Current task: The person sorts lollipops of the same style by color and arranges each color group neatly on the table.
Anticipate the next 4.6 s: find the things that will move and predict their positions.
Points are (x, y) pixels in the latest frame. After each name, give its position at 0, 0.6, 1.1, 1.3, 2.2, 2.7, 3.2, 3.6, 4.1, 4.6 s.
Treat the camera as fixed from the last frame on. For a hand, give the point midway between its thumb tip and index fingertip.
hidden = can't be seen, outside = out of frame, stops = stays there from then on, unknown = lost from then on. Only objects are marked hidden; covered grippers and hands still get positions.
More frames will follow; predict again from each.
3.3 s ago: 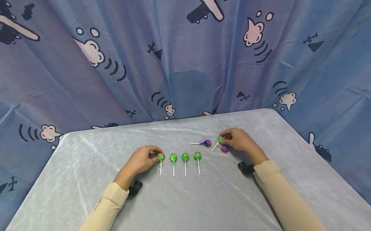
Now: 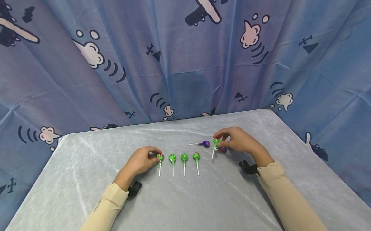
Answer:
green lollipop: (215, 146) (213, 151) (211, 153) (211, 154) (209, 157) stops
right hand: (222, 142) (219, 145) (217, 148) (216, 149) (215, 152) (214, 153) (214, 154) (214, 154) (217, 149) (232, 139)

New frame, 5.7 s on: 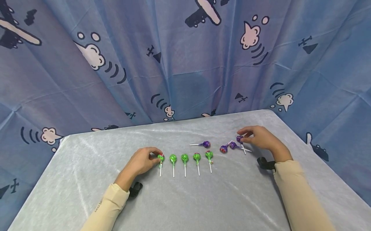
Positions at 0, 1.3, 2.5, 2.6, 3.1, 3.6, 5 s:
purple lollipop: (241, 143) (241, 143) (246, 136) (246, 136) (238, 135) (227, 138) (181, 159)
right hand: (244, 137) (243, 139) (250, 132) (249, 132) (244, 130) (232, 133) (186, 155)

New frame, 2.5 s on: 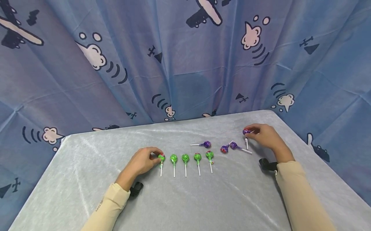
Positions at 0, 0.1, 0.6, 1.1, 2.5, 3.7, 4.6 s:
purple lollipop: (246, 137) (247, 136) (239, 135) (227, 138) (182, 159) (164, 179) (163, 181)
right hand: (251, 132) (250, 132) (244, 130) (233, 133) (187, 155) (170, 174) (170, 176)

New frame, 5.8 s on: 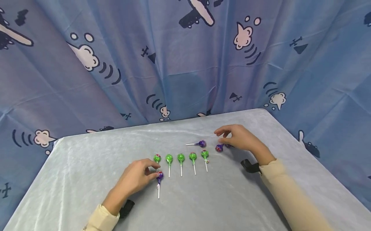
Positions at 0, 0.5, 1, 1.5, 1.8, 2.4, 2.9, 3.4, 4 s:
right hand: (223, 138) (232, 140) (235, 143) (235, 143) (235, 144) (233, 145) (233, 145) (234, 145) (236, 143)

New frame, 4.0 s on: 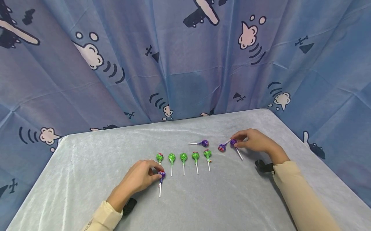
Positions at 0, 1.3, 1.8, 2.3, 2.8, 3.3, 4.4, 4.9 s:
purple lollipop: (236, 147) (229, 148) (221, 148) (213, 151) (196, 157) (185, 163) (174, 177) (173, 178)
right hand: (239, 143) (231, 142) (225, 143) (217, 146) (201, 151) (190, 159) (180, 173) (179, 174)

